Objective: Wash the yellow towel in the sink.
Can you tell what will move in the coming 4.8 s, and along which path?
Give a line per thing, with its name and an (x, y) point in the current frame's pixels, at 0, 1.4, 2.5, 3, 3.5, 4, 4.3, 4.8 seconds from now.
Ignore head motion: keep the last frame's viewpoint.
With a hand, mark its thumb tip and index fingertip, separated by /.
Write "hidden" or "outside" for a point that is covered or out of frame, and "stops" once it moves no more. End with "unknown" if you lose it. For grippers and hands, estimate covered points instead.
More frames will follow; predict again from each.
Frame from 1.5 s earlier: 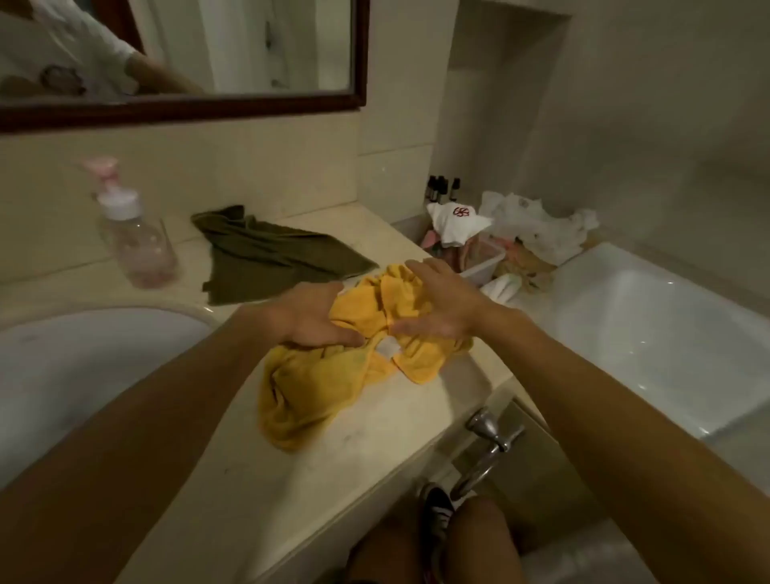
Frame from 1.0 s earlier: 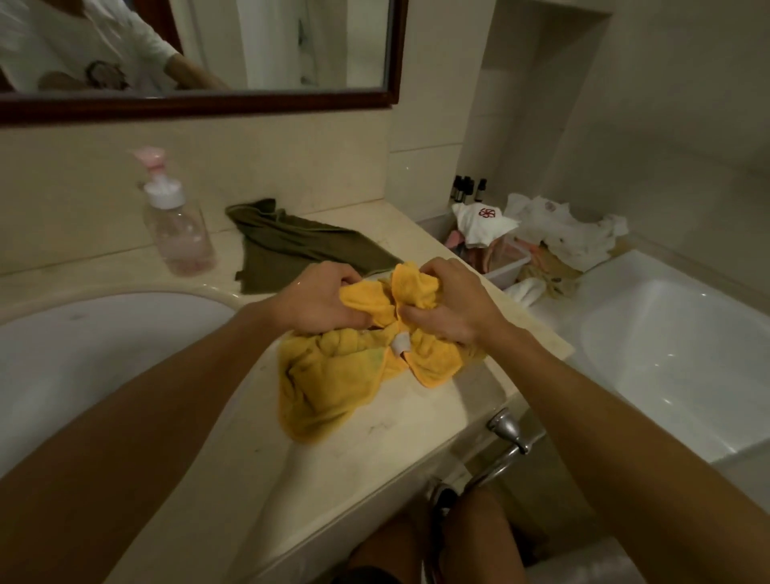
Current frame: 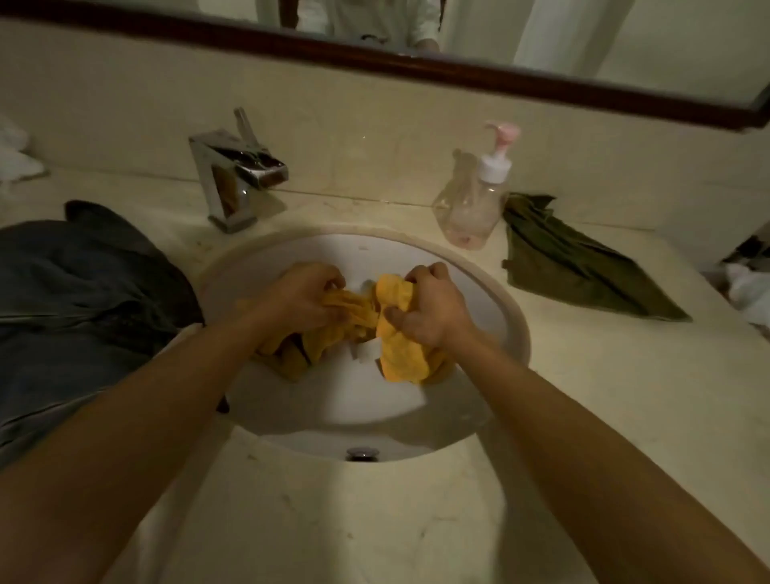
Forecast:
chrome faucet lever: (245, 128) (245, 128) (245, 128) (243, 123) (261, 132) stops
left hand: (347, 313)/(343, 283) (355, 353)/(350, 305) (232, 140)/(184, 101) (244, 146)/(216, 114) (259, 140)/(234, 96) (444, 197)/(423, 134) (473, 229)/(456, 183) (492, 248)/(470, 216)
right hand: (385, 311)/(406, 281) (351, 334)/(360, 328) (238, 112)/(268, 92) (221, 131)/(234, 103) (238, 133)/(273, 93) (437, 163)/(458, 136) (479, 191)/(518, 164) (461, 191)/(491, 184)

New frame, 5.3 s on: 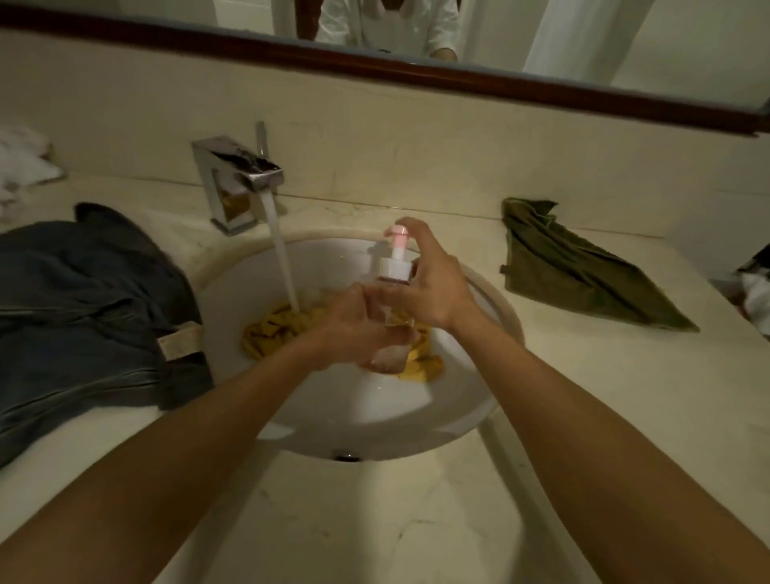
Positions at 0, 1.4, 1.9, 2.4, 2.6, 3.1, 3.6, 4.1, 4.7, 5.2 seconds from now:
yellow towel: (307, 323) (307, 323) (307, 323) (307, 323) (334, 317) (343, 331) (338, 348) (346, 339) (361, 329) (359, 309)
clear soap bottle with pink pump: (392, 311) (456, 195) (467, 188) (460, 191) stops
left hand: (411, 336)/(412, 307) (478, 227)/(448, 193) (470, 226)/(461, 194) (370, 292)/(363, 280) (321, 353)/(317, 318) (334, 295)/(326, 302) (340, 242)/(347, 255) (359, 248)/(358, 250) (357, 342)/(342, 326) (364, 311)/(352, 313)
right hand: (373, 289)/(392, 231) (448, 200)/(470, 178) (456, 205)/(500, 169) (404, 281)/(415, 249) (342, 353)/(340, 320) (356, 325)/(360, 329) (352, 267)/(344, 265) (365, 258)/(357, 267) (383, 338)/(378, 306) (369, 270)/(362, 284)

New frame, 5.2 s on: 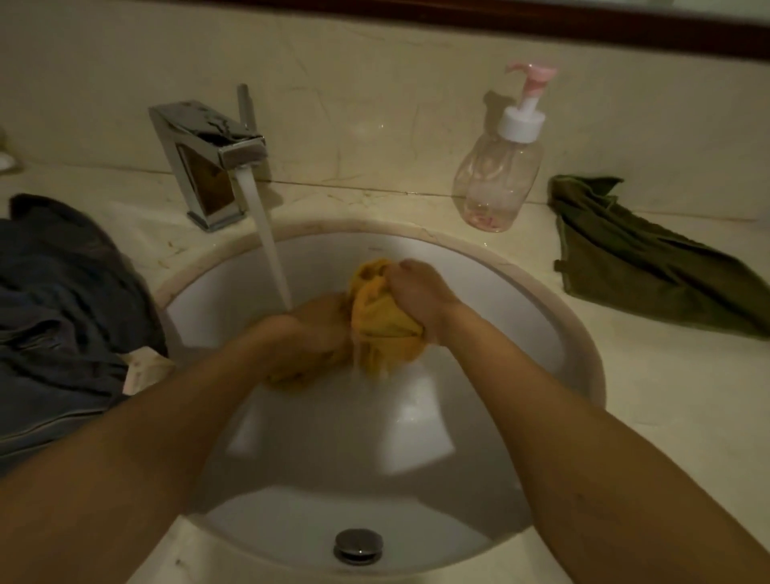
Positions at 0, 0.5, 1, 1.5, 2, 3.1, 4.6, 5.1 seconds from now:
yellow towel: (373, 325) (370, 328) (404, 333) (381, 353) (372, 343) (345, 349) (366, 340) (358, 337)
left hand: (380, 324)/(366, 325) (350, 248)/(359, 240) (381, 254)/(369, 233) (379, 283)/(355, 258) (370, 367)/(344, 333) (342, 236)/(338, 229) (335, 347)/(330, 324) (340, 250)/(362, 274)
right hand: (385, 271)/(377, 289) (383, 246)/(382, 246) (377, 246)/(415, 239) (399, 290)/(417, 287) (409, 355)/(399, 320) (363, 246)/(349, 266) (381, 323)/(383, 320) (358, 245)/(360, 261)

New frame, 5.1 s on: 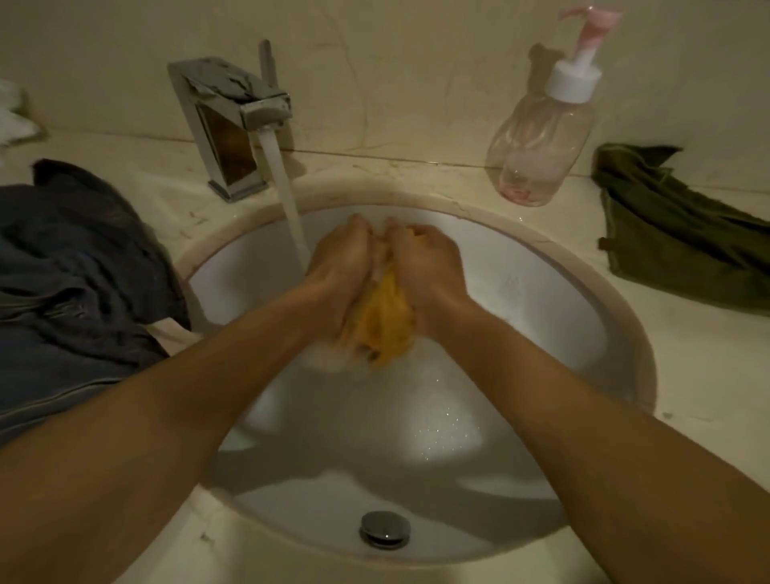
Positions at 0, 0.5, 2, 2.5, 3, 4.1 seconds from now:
yellow towel: (383, 315) (408, 338) (390, 319) (390, 319) (390, 319) (382, 298)
chrome faucet lever: (267, 64) (267, 64) (255, 51) (237, 42) (247, 54) (247, 54)
left hand: (366, 223)/(388, 249) (420, 252)/(410, 254) (231, 87)/(209, 54) (229, 85)/(214, 44) (397, 228)/(393, 155) (372, 205)/(381, 213)
right hand: (385, 218)/(386, 235) (408, 248)/(419, 268) (199, 69)/(278, 61) (197, 74)/(258, 14) (401, 210)/(418, 174) (391, 220)/(390, 231)

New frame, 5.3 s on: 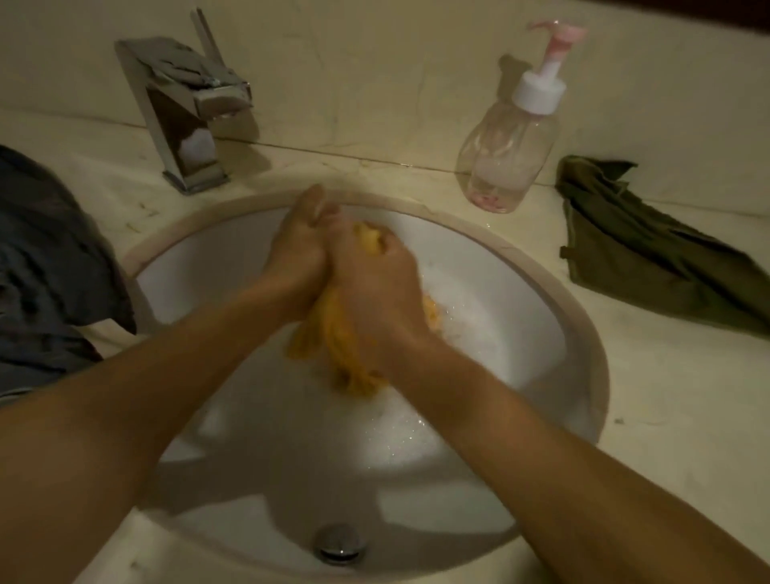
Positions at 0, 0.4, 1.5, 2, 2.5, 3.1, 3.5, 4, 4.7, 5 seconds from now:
yellow towel: (343, 331) (364, 319) (341, 298) (365, 314) (388, 329) (332, 330) (350, 316) (340, 328) (358, 337) (364, 343)
left hand: (337, 211)/(328, 181) (353, 236)/(354, 250) unknown
right hand: (345, 226)/(340, 237) (372, 230)/(400, 219) (344, 201)/(341, 239) unknown

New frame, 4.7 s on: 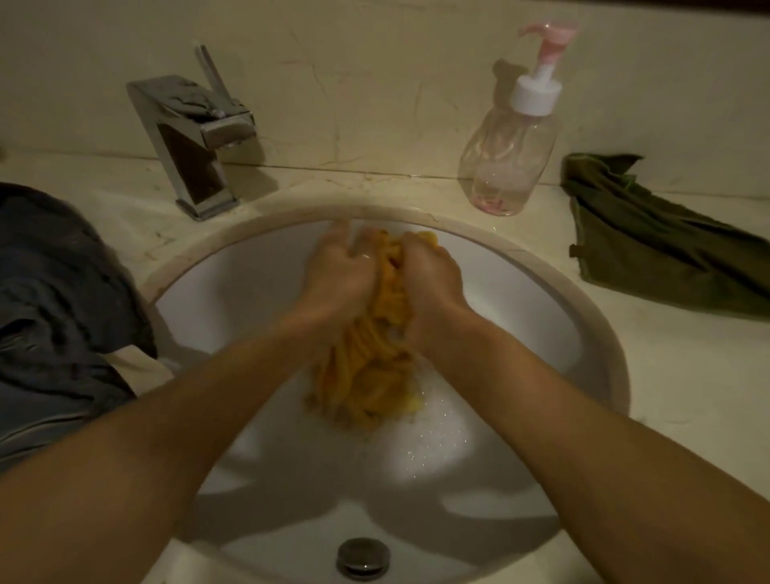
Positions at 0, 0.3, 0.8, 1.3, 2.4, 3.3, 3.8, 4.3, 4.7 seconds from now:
yellow towel: (371, 349) (377, 355) (352, 336) (384, 364) (370, 355) (343, 351) (340, 359) (389, 357) (392, 363)
left hand: (370, 223)/(355, 219) (379, 231)/(370, 214) (358, 220)/(352, 232) (377, 228)/(385, 223) (341, 344)/(343, 334) (342, 215)/(337, 195) (340, 210)/(335, 195) (388, 235)/(388, 225) (394, 244)/(406, 253)
right hand: (395, 242)/(378, 255) (393, 216)/(389, 240) (362, 232)/(368, 243) (380, 224)/(386, 238) (390, 317)/(390, 322) (343, 227)/(331, 242) (352, 239)/(336, 256) (390, 231)/(380, 253) (403, 234)/(387, 246)

